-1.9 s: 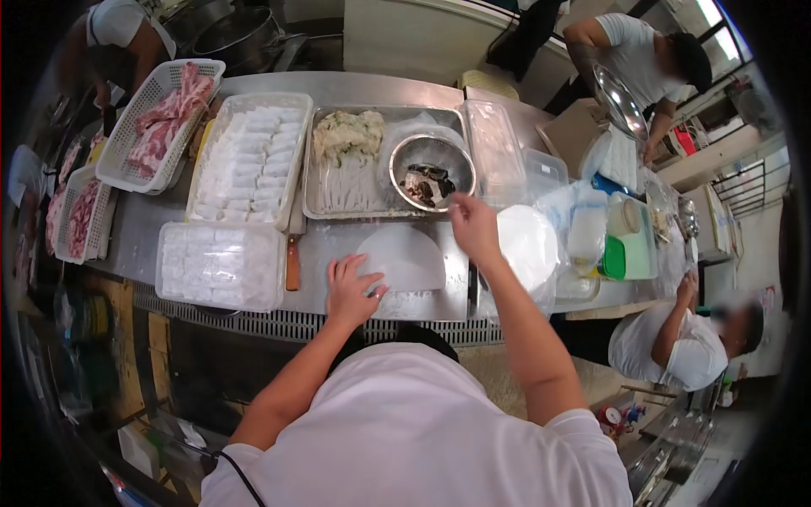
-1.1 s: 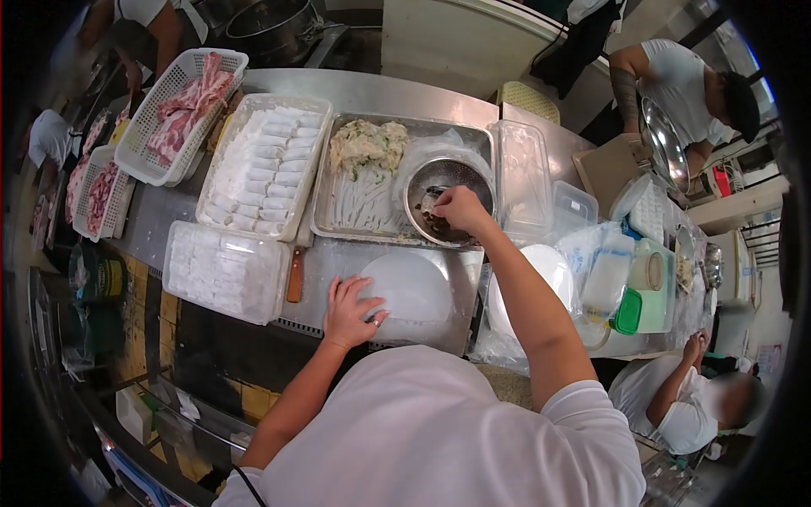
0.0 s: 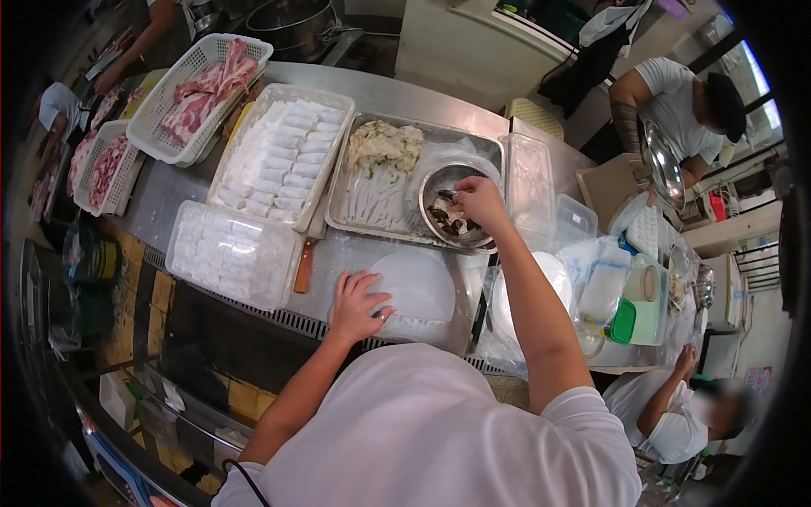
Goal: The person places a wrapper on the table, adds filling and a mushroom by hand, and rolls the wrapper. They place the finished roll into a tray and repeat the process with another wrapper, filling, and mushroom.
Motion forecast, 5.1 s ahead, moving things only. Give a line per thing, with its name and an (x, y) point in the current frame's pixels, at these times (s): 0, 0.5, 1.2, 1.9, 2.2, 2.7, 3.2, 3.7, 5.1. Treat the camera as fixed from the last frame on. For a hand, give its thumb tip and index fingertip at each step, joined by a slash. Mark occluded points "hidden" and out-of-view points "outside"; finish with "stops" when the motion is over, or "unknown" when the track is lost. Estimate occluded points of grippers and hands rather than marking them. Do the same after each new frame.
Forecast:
portion of pale minced filling: hidden hidden hidden (342, 209) hidden hidden hidden (336, 213) (395, 303)
right hand: (456, 194)/(454, 192) (404, 203)/(400, 190) (363, 177)/(362, 171) (348, 209)/(349, 208) (357, 225)/(358, 218) (359, 219)/(364, 210) (350, 228)/(351, 220) (339, 222)/(341, 219) (408, 310)/(404, 304)

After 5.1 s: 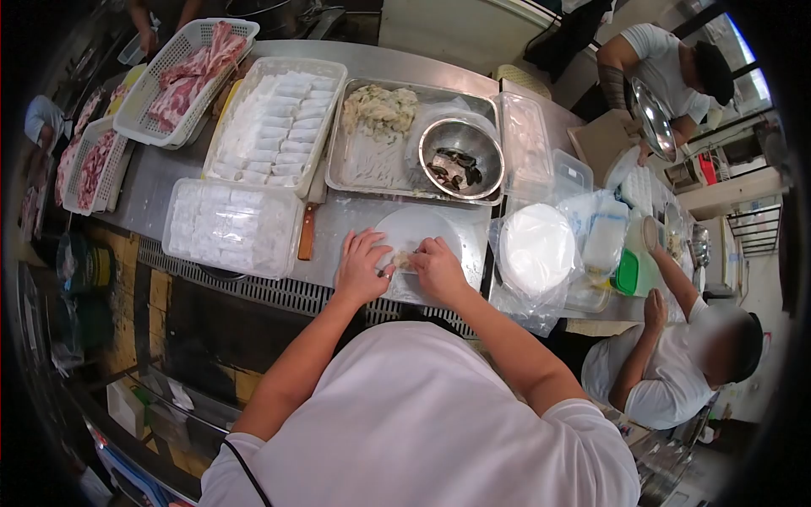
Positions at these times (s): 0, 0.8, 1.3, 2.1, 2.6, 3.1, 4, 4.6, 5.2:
dark mushroom slice: hidden hidden hidden hidden hidden hidden hidden (451, 176) (453, 196)
right hand: (417, 267)/(412, 261) (429, 268)/(427, 259) (435, 250)/(435, 249) (418, 254)/(418, 250) (430, 259)/(428, 251) (432, 247)/(430, 247) (444, 142)/(440, 134) (466, 186)/(459, 184) (452, 199)/(450, 197)

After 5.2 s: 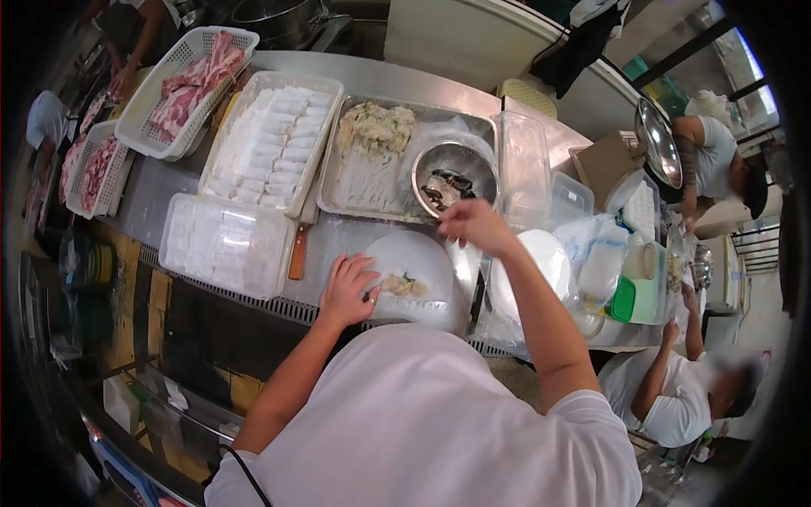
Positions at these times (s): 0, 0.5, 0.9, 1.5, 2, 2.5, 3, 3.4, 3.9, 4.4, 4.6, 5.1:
round white wrapper: (409, 266) (409, 266) (409, 266) (407, 268) (407, 281) (401, 277) (403, 274) (411, 271) (413, 274) (409, 271) (407, 273) (406, 301)
dark mushroom slice: (442, 224) (396, 288) (403, 286) (403, 286) (402, 298) (399, 298) (400, 295) (406, 291) hidden hidden hidden hidden
left hand: (373, 291)/(375, 277) (374, 291)/(377, 277) (374, 290)/(376, 277) (370, 269)/(364, 253) (371, 286)/(362, 285) (379, 305)/(367, 301) (376, 299)/(368, 296) (395, 295)/(389, 293) (400, 302)/(406, 291) (390, 301)/(402, 270) (389, 307)/(403, 273) (390, 329)/(403, 313)
right hand: (442, 227)/(441, 225) (406, 291)/(402, 285) (495, 179)/(496, 172) (435, 290)/(446, 288) (429, 306)/(435, 305) (422, 308)/(425, 311) (422, 300)/(426, 302) (422, 293)/(425, 295) (420, 293)/(422, 286) (407, 303)/(406, 292) (409, 308)/(405, 289) (413, 335)/(410, 314)

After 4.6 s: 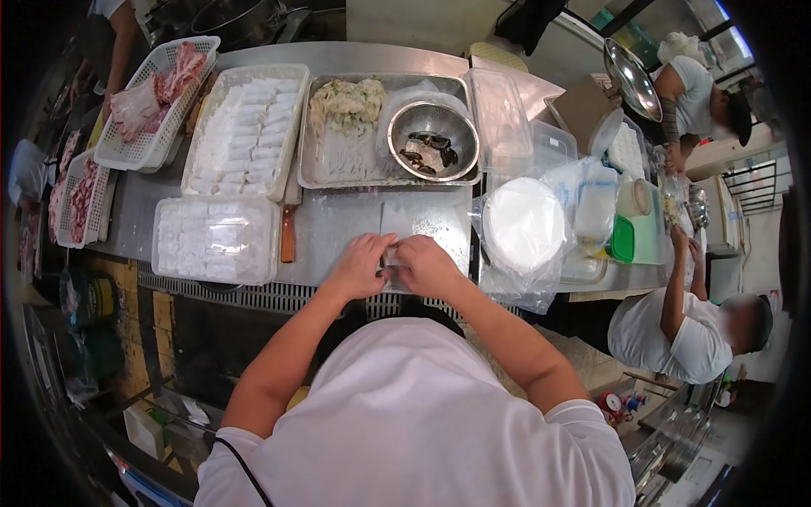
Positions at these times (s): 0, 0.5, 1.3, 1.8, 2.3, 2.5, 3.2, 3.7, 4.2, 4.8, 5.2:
round white wrapper: (398, 237) (401, 266) (404, 254) (405, 251) (403, 252) (405, 253) (404, 258) (405, 262) (395, 258) (390, 238) (285, 160)
left hand: (385, 274)/(394, 237) (389, 297)/(399, 277) (398, 263)/(402, 255) (398, 255)/(402, 242) (398, 264)/(405, 246) (396, 271)/(401, 253) (393, 275)/(398, 257) (394, 274)/(399, 257) (394, 264)/(398, 248) (367, 240)/(358, 218) (352, 252)/(341, 232)
right hand: (404, 271)/(398, 253) (414, 299)/(407, 278) (412, 279)/(407, 266) (414, 261)/(413, 250) (406, 256)/(413, 228) (379, 208)/(390, 178) (343, 212)/(327, 191) (428, 256)/(397, 241) (405, 270)/(399, 253) (397, 248)/(391, 219) (283, 166)/(282, 157)

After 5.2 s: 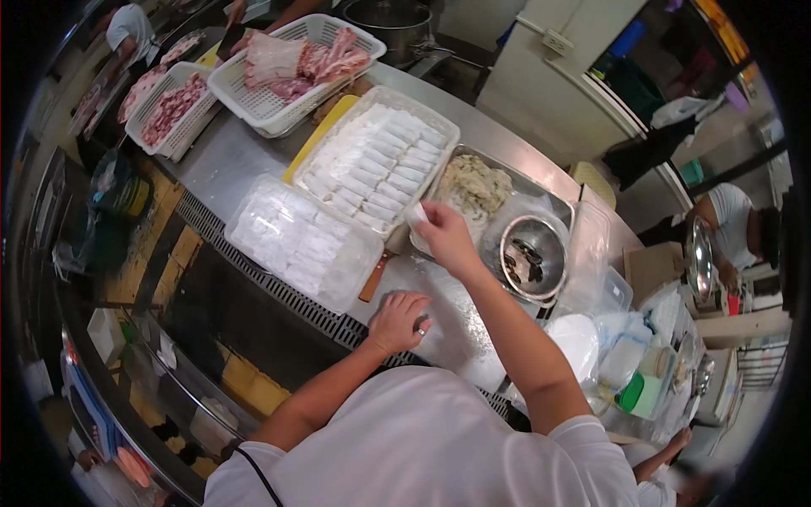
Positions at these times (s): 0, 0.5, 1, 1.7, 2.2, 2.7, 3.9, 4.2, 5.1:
round white wrapper: (417, 217) (335, 161) hidden hidden hidden hidden hidden hidden hidden
round white wrapper: hidden hidden hidden (568, 351) (482, 330) (456, 313) stops
left hand: (428, 322)/(427, 300) (428, 321)/(426, 297) (427, 324)/(426, 302) (470, 356)/(483, 341) (445, 331)/(455, 331) (426, 339)/(416, 332) (433, 333)/(437, 322) stops
right hand: (415, 223)/(414, 212) (334, 165)/(332, 158) (432, 278)/(432, 267) (538, 381)/(544, 373) (472, 366)/(484, 346) (462, 355)/(471, 356) (468, 209)/(471, 189) (449, 223)/(451, 212) (441, 213)/(442, 202)

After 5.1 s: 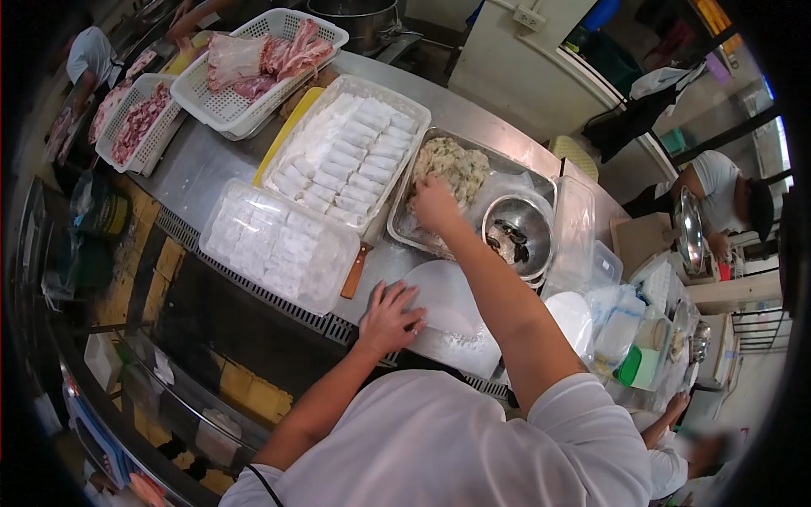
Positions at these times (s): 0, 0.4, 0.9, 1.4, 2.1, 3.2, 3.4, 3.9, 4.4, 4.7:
portion of pale minced filling: (413, 203) (411, 224) (405, 227) (435, 313) stops
dark mushroom slice: hidden hidden hidden hidden hidden hidden hidden hidden (513, 217) (477, 291)
right hand: (418, 200)/(418, 189) (416, 222)/(419, 218) (402, 231)/(405, 230) (437, 314)/(434, 308) (448, 324)/(445, 320) (466, 296)/(470, 281) (529, 235)/(531, 224) (520, 222)/(520, 214) (518, 220)/(519, 214) (484, 295)/(482, 290)

